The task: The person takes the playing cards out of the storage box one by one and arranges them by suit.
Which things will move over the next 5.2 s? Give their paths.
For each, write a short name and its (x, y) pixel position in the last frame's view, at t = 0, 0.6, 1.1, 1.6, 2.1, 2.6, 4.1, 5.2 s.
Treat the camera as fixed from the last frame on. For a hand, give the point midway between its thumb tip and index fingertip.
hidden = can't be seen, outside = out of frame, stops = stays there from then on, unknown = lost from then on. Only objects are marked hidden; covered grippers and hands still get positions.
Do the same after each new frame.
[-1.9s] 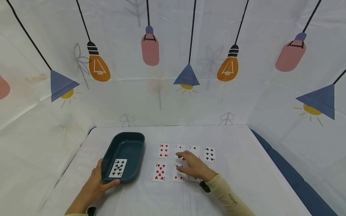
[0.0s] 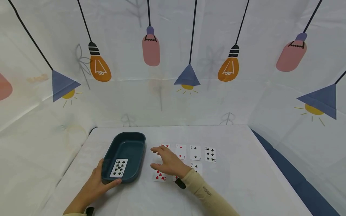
right hand: (150, 160) (142, 157) (131, 150) (119, 155) (113, 158) (114, 163) (118, 170) (117, 169)

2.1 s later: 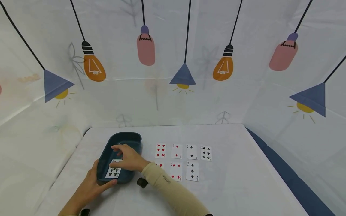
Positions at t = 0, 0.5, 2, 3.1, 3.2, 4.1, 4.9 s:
right hand: (109, 158) (109, 163) (113, 171) (113, 170) (113, 169) (111, 166) (112, 166)

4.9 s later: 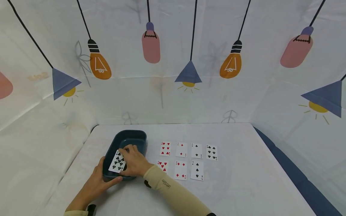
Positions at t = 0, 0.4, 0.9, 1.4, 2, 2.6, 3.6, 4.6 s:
ten of clubs playing card: (118, 161) (122, 161) (126, 159) (131, 159) (140, 160) (159, 162) (181, 166) (204, 166)
right hand: (117, 163) (121, 163) (125, 161) (130, 161) (140, 162) (158, 164) (181, 169) (206, 168)

